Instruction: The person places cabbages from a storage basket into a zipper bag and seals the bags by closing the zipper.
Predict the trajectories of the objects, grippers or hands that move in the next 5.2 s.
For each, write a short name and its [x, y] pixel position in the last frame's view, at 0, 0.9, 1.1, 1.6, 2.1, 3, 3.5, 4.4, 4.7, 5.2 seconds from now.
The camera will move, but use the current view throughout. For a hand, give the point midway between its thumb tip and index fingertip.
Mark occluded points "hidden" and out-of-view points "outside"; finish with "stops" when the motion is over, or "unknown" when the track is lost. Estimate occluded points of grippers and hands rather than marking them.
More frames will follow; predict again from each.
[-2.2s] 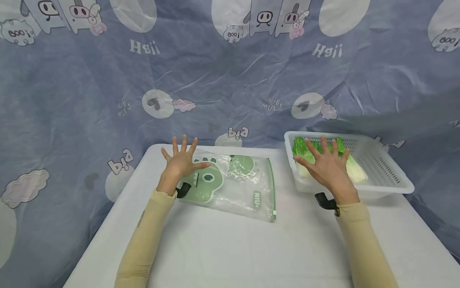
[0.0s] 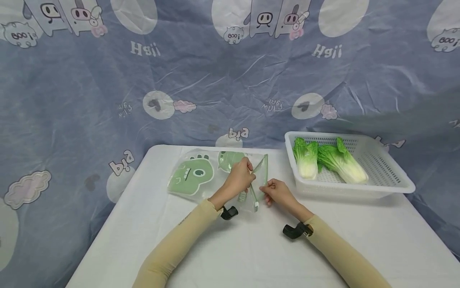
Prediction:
clear zipper bag with green dinosaur print: [219, 178] [219, 177] [219, 177] [220, 178] [219, 178] [219, 177] [218, 177] [218, 174] [214, 171] [212, 170]
green and white napa cabbage: [307, 158] [307, 158] [307, 158] [307, 158] [307, 158] [307, 156] [314, 140] [283, 150] [271, 155] [258, 169]
left hand: [258, 173] [257, 171] [257, 171] [258, 174] [259, 176] [259, 177] [259, 174] [256, 166] [254, 158] [252, 154]
right hand: [268, 189] [271, 192] [280, 181] [314, 154] [313, 158] [314, 157] [323, 137] [290, 149] [277, 156] [260, 171]

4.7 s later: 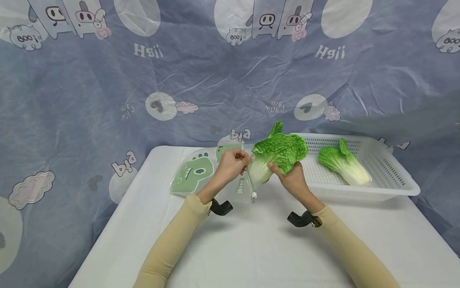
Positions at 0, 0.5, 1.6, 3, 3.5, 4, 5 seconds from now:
clear zipper bag with green dinosaur print: [216, 172] [214, 171] [212, 170] [245, 163] [247, 162] [249, 157] [246, 150]
green and white napa cabbage: [273, 156] [260, 170] [264, 174] [265, 181] [265, 174] [271, 170] [266, 147]
left hand: [256, 159] [254, 155] [254, 155] [250, 150] [255, 155] [244, 182] [235, 138]
right hand: [279, 158] [262, 173] [281, 163] [282, 161] [288, 155] [295, 152] [300, 146]

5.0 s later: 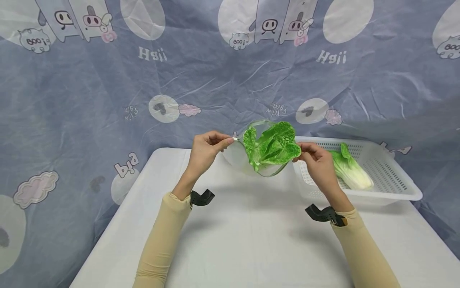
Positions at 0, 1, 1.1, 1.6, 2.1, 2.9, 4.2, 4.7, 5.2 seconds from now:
clear zipper bag with green dinosaur print: [248, 152] [256, 147] [257, 146] [257, 146] [242, 165] [249, 189] [253, 195] stops
green and white napa cabbage: [268, 149] [268, 145] [267, 145] [265, 155] [246, 166] [244, 187] [250, 196] [250, 196] [248, 193]
green and white napa cabbage: [349, 169] [349, 169] [349, 169] [349, 169] [349, 169] [349, 169] [349, 169] [344, 170] [347, 159]
left hand: [237, 141] [234, 118] [235, 117] [230, 114] [238, 163] [285, 172] [285, 180] [282, 178] [278, 171]
right hand: [301, 149] [312, 137] [313, 135] [310, 133] [286, 143] [292, 152] unknown

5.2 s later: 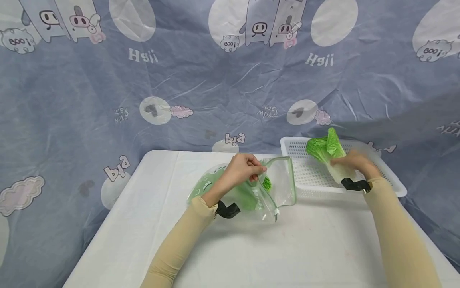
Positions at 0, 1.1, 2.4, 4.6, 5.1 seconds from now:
clear zipper bag with green dinosaur print: [244, 192] [239, 185] [232, 184] [239, 174] [242, 168]
green and white napa cabbage: [240, 193] [233, 190] [225, 189] [233, 182] [234, 175]
green and white napa cabbage: [333, 158] [285, 155] [268, 176] [279, 193] [279, 186]
left hand: [269, 171] [261, 154] [255, 149] [259, 227] [257, 201]
right hand: [342, 163] [286, 158] [285, 175] [290, 150] [292, 150]

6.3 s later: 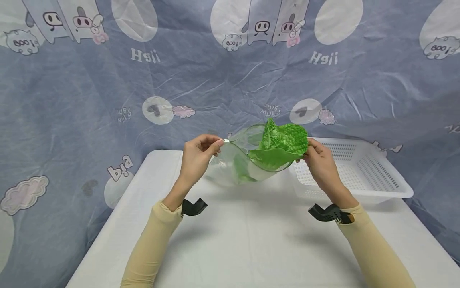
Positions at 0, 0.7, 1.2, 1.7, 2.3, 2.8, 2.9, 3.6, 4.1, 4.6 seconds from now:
clear zipper bag with green dinosaur print: [247, 158] [259, 159] [267, 165] [257, 164] [256, 164] [250, 176] [249, 176] [252, 171] [247, 163] [234, 154]
green and white napa cabbage: [240, 168] [256, 178] [265, 186] [248, 185] [247, 186] [248, 188] [247, 188] [248, 187] [240, 186] [224, 175]
green and white napa cabbage: [275, 150] [264, 140] [264, 144] [261, 144] [262, 145] [258, 160] [257, 161] [259, 150] [257, 147] [245, 143]
left hand: [228, 142] [223, 127] [230, 129] [228, 119] [227, 115] [244, 135] [244, 138] [226, 125] [216, 110] [204, 99]
right hand: [303, 143] [312, 132] [314, 125] [308, 126] [306, 124] [283, 145] [281, 148] [301, 137] [306, 132] [297, 134]

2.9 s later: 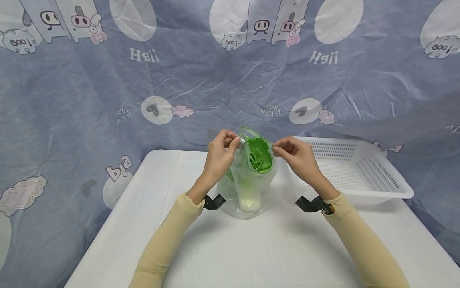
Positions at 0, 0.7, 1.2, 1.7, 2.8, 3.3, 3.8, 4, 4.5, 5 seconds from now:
clear zipper bag with green dinosaur print: [248, 177] [251, 171] [245, 164] [233, 155] [250, 167] [252, 170] [255, 175] [255, 175] [252, 174] [234, 167]
green and white napa cabbage: [247, 189] [247, 188] [239, 187] [222, 176] [229, 182] [229, 183] [231, 184] [232, 185] [230, 185] [220, 184]
green and white napa cabbage: [257, 162] [258, 150] [256, 148] [244, 143] [269, 160] [272, 166] [276, 171] [277, 172] [275, 176] [259, 165]
left hand: [244, 138] [225, 125] [214, 110] [203, 99] [253, 119] [256, 124] [267, 133] [268, 134] [257, 130] [229, 120]
right hand: [280, 148] [300, 137] [305, 132] [296, 135] [301, 142] [292, 134] [270, 135] [269, 137] [273, 144] [284, 154]

